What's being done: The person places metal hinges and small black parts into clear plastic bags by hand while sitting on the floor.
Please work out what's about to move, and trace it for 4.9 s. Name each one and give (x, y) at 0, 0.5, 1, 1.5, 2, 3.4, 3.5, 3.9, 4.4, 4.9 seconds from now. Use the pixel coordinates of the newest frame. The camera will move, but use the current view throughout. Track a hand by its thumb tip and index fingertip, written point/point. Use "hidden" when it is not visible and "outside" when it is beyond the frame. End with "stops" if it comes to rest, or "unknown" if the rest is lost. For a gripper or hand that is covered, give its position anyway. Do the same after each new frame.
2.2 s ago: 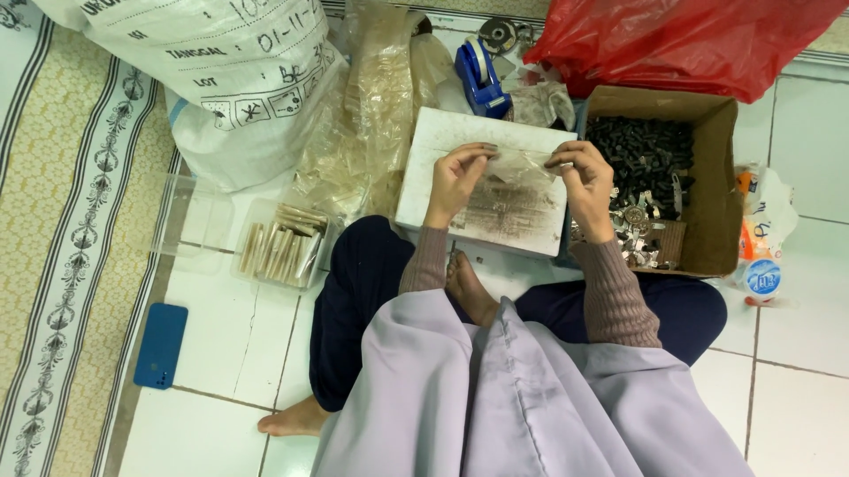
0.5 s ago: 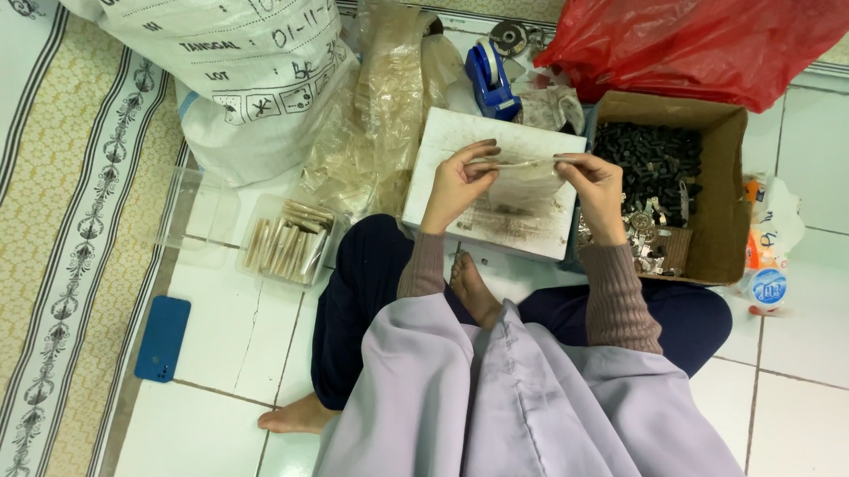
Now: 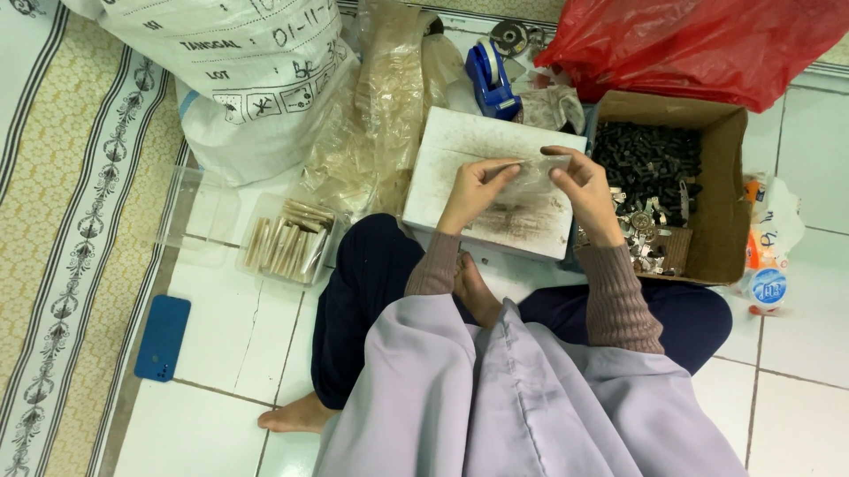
clear plastic bag of hinges: (529, 176) (524, 184) (516, 203) (519, 195) (526, 207) (519, 204) (519, 206) (520, 203) (526, 199) (513, 207)
left hand: (520, 165)/(525, 160) (509, 174)/(517, 166) (483, 189)/(491, 195) (511, 187)/(510, 175) (493, 196)/(510, 194) (518, 193)/(519, 179) (519, 195)/(520, 180) (512, 184)/(517, 164) (519, 195)/(517, 191) (516, 204)/(518, 193)
right hand: (551, 169)/(547, 153) (536, 183)/(538, 177) (554, 208)/(536, 210) (548, 211)/(529, 183) (541, 197)/(536, 193) (535, 194)/(522, 189) (532, 202)/(519, 195) (534, 200)/(532, 177) (528, 204)/(529, 171) (537, 205)/(520, 193)

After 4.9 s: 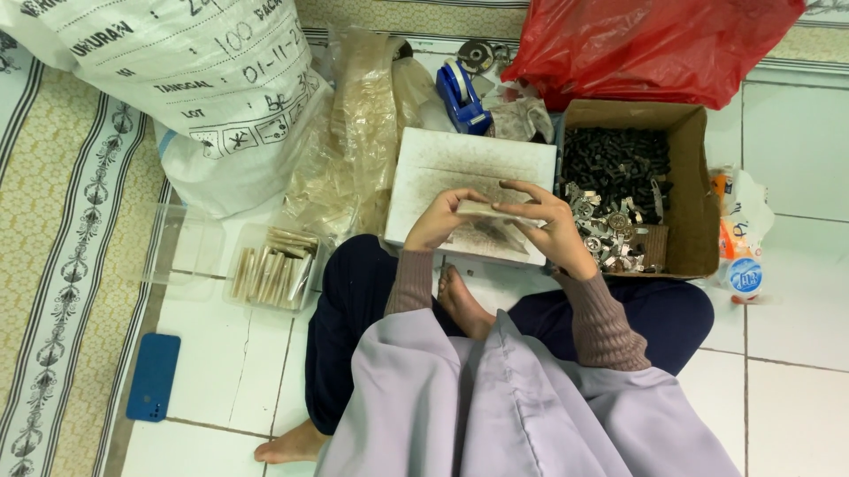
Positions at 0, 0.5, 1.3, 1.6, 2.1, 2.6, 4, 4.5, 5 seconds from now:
clear plastic bag of hinges: (488, 219) (491, 205) (511, 176) (506, 178) (513, 182) (510, 179) (443, 174) stops
left hand: (492, 215)/(492, 204) (465, 173)/(473, 204) (500, 171)/(505, 157) (498, 170)/(502, 152) (511, 190)/(509, 157) (509, 184)/(507, 148) (431, 170)/(430, 168) stops
right hand: (511, 214)/(492, 205) (532, 202)/(496, 194) (533, 169)/(528, 164) (522, 174)/(519, 160) (535, 172)/(535, 154) (524, 178)/(522, 149) (490, 106)/(495, 103) (490, 108)/(492, 111) (496, 115)/(502, 118)

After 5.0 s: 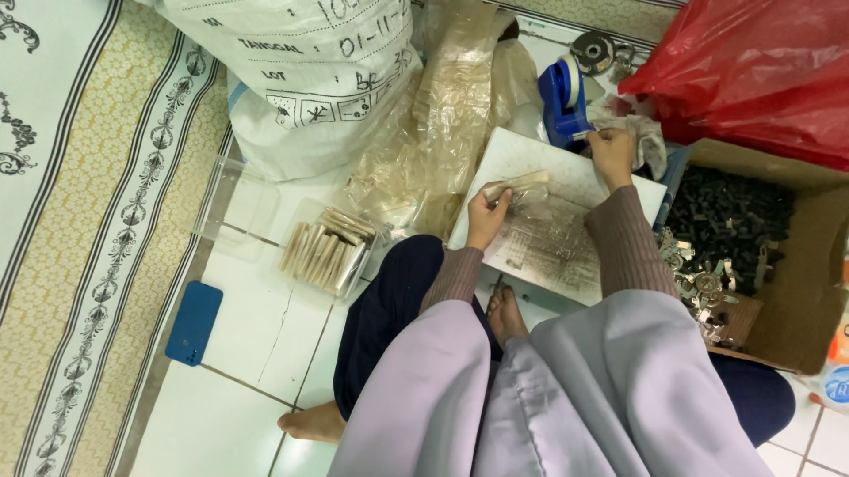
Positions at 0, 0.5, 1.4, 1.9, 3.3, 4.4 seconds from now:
clear plastic bag of hinges: (523, 192) (522, 191) (519, 196) (519, 197) (583, 254) (587, 255)
piece of clear tape: (582, 135) (584, 148) (589, 144) (608, 190) hidden hidden
left hand: (510, 189)/(508, 183) (510, 189)/(508, 182) (508, 192)/(505, 187) (505, 194)/(502, 188) (585, 256)/(585, 260) (595, 262)/(590, 266)
right hand: (588, 132)/(593, 135) (587, 151)/(597, 155) (597, 147)/(606, 150) (613, 187)/(617, 184) (578, 259)/(578, 257) (584, 254)/(586, 262)

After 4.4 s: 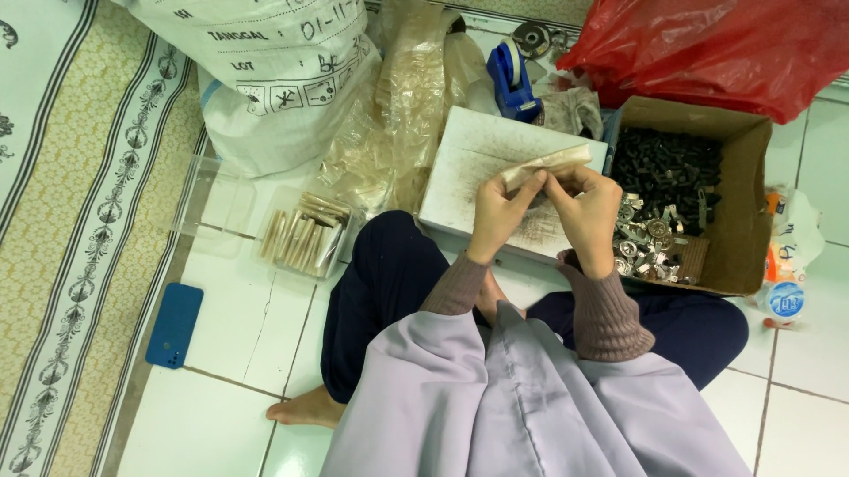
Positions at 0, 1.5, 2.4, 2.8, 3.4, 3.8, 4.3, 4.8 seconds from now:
clear plastic bag of hinges: (543, 170) (523, 179) (343, 238) (339, 195) (343, 202) (326, 212) stops
left hand: (548, 169)/(547, 181) (512, 170)/(508, 170) (327, 237)/(301, 214) (324, 236)/(321, 217) (334, 227)/(339, 219) (324, 233)/(327, 226) (313, 233)/(316, 224) (330, 236)/(335, 228)
right hand: (541, 171)/(544, 179) (552, 180)/(554, 155) (353, 230)/(356, 232) (341, 195)/(341, 190) (353, 204)/(345, 194) (339, 212)/(328, 202) (343, 202)/(334, 193) (348, 221)/(345, 214)

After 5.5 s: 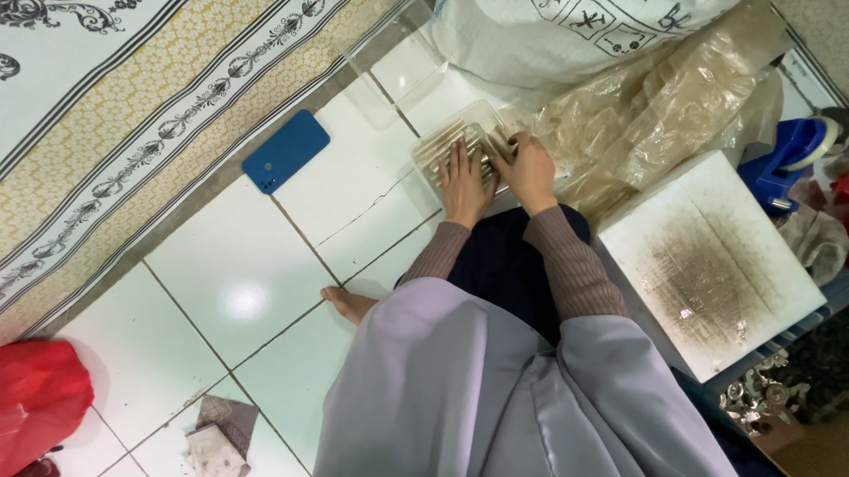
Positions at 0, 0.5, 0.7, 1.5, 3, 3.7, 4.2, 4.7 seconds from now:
left hand: (494, 173)/(479, 149) (499, 179)/(494, 171) (489, 175)/(486, 166) (522, 165)/(499, 131) (724, 385)/(745, 355) (714, 361)/(725, 356) (745, 372)/(767, 359) (733, 366)/(750, 359)
right hand: (497, 157)/(513, 143) (504, 160)/(512, 146) (491, 162)/(499, 151) (529, 166)/(551, 132) (761, 389)/(790, 396) (740, 385)/(753, 381) (761, 379)/(788, 380) (731, 372)/(751, 370)

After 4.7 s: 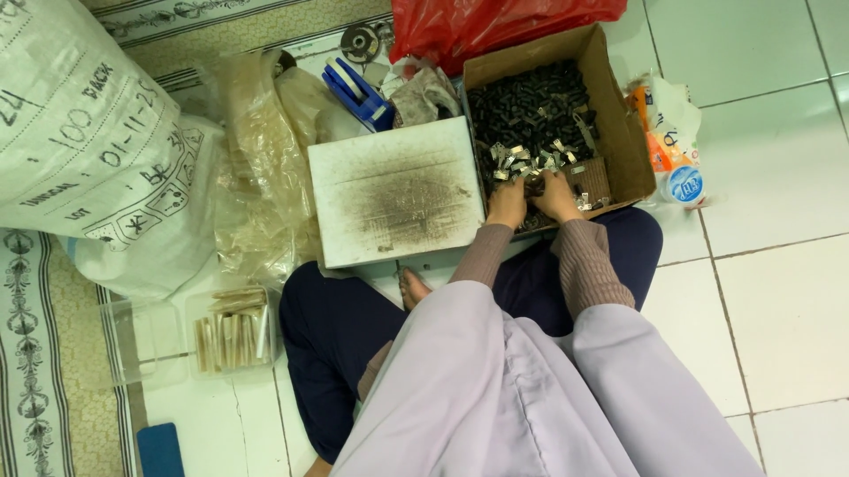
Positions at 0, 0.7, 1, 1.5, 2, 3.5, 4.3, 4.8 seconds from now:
left hand: (520, 198)/(521, 182) (523, 160)/(517, 160) (514, 167)/(509, 157) (536, 168)/(533, 165) (522, 162)/(519, 160) (424, 218)/(429, 209) (512, 195)/(512, 172) (507, 197)/(503, 175)
right hand: (532, 197)/(540, 179) (551, 166)/(559, 149) (555, 164)/(563, 156) (553, 160)/(554, 157) (562, 159)/(566, 151) (437, 228)/(429, 212) (518, 190)/(521, 173) (520, 198)/(517, 186)

